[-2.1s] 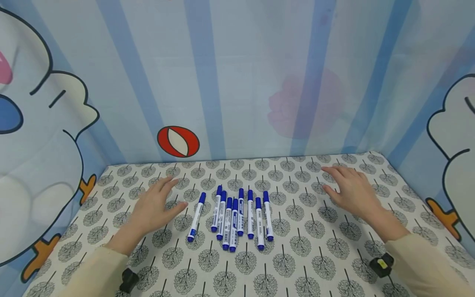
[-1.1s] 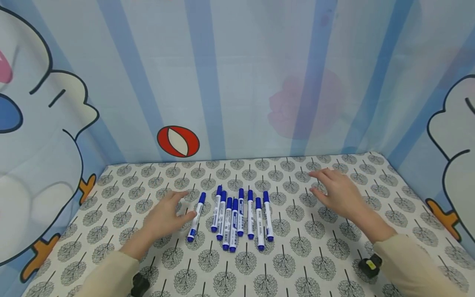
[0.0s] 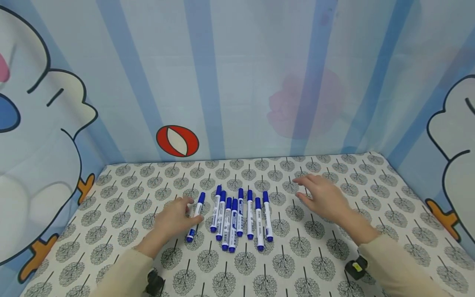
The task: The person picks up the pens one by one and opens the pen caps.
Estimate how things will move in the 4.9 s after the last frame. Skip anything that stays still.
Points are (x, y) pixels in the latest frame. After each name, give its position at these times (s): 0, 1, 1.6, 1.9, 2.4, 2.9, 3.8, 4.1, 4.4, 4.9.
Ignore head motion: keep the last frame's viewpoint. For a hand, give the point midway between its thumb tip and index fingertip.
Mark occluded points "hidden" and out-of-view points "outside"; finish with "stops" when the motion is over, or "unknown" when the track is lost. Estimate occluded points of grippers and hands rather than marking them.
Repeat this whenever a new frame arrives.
white marker pen: (196, 217) (195, 215) (194, 208) (197, 204) (209, 201) (225, 201) (244, 204) (245, 205) (248, 204) (250, 204)
blue marker cap: (202, 198) (204, 198) (207, 194) (212, 192) (226, 193) (242, 196) (263, 203) (265, 203) (268, 202) (270, 202)
left hand: (201, 205) (202, 208) (199, 204) (201, 201) (211, 199) (223, 200) (243, 200) stops
right hand: (290, 184) (283, 187) (283, 188) (281, 188) (279, 190) (273, 191) (261, 197) (260, 199) (261, 200) (264, 201)

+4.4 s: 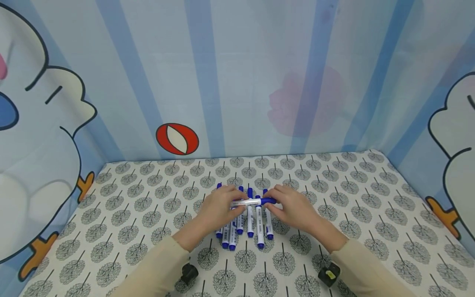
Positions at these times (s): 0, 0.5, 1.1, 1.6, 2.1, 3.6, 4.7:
white marker pen: (249, 202) (251, 202) (251, 203) (243, 201) (232, 201) (196, 202) (157, 200)
blue marker cap: (268, 200) (271, 200) (271, 202) (279, 199) (291, 195) (290, 192) (288, 191)
left hand: (246, 200) (244, 201) (244, 201) (237, 198) (228, 199) (195, 202) (159, 203)
right hand: (262, 198) (264, 199) (263, 200) (271, 196) (281, 192) stops

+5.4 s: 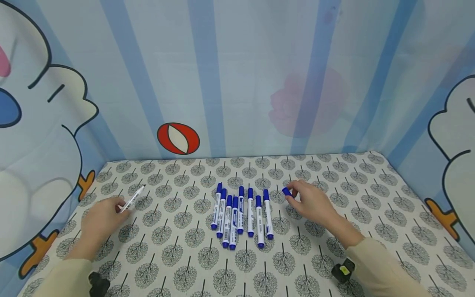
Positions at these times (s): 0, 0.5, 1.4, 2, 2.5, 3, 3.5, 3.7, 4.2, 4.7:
white marker pen: (129, 202) (112, 206) (98, 218) stops
left hand: (136, 206) (117, 211) (103, 222) (104, 222) (103, 217) (114, 209) (140, 204) (151, 204) (168, 203) (181, 205)

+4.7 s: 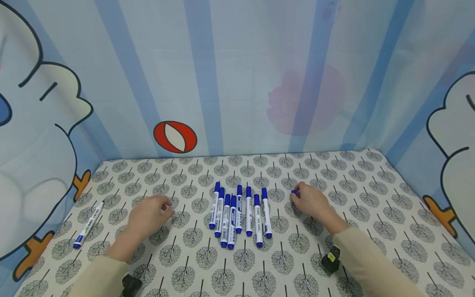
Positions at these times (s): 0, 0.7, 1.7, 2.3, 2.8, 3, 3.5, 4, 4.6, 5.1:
white marker pen: (215, 205) (215, 205) (215, 205) (215, 205) (213, 206) (213, 206) (211, 204) (207, 202) (213, 195) (222, 197)
blue marker cap: (217, 186) (217, 186) (217, 186) (217, 186) (218, 188) (219, 187) (219, 188) (219, 188) (228, 186) (241, 190)
left hand: (178, 204) (190, 202) (209, 201) (215, 201) (216, 204) (216, 204) (213, 204) (207, 199) (210, 194) (218, 195)
right hand: (289, 189) (289, 188) (281, 188) (280, 191) (280, 192) (280, 192) (280, 193) (278, 193) (267, 192) (262, 191)

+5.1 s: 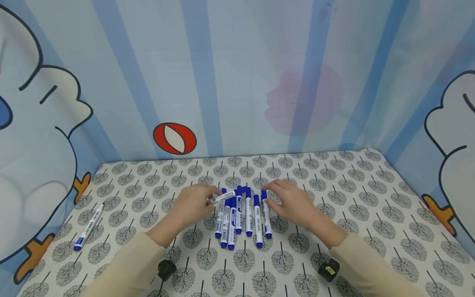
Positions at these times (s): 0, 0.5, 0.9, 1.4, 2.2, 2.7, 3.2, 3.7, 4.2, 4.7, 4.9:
white marker pen: (222, 197) (236, 198) (244, 200) (246, 200) (246, 202) (247, 203) (212, 195) (205, 200) (189, 203) (177, 203) (170, 203)
blue marker cap: (240, 191) (256, 194) (263, 198) (265, 198) (265, 202) (268, 202) (296, 193) (291, 194) stops
left hand: (218, 196) (229, 196) (235, 198) (236, 198) (235, 200) (238, 199) (207, 193) (200, 198) (186, 202) (176, 203) (170, 205)
right hand: (261, 191) (256, 191) (254, 194) (256, 196) (256, 200) (259, 202) (285, 193) (282, 191) (282, 190) (285, 193) (286, 192)

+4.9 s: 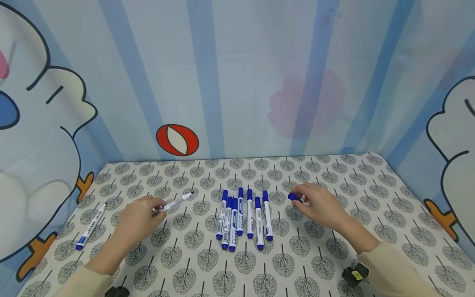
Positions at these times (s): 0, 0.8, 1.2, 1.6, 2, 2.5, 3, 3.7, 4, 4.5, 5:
white marker pen: (172, 204) (134, 211) (122, 214) (113, 219) (108, 219) (104, 223) (103, 223) (103, 221) (106, 216) stops
blue marker cap: (293, 196) (293, 196) (294, 196) (295, 196) (295, 196) (295, 197) (296, 197) (299, 195) (300, 192) stops
left hand: (171, 206) (140, 213) (129, 217) (119, 221) (113, 223) (110, 226) (108, 226) (109, 222) (112, 219) (129, 215) (148, 214)
right hand: (287, 195) (287, 194) (288, 194) (289, 193) (289, 194) (289, 195) (290, 195) (292, 193) (294, 192) stops

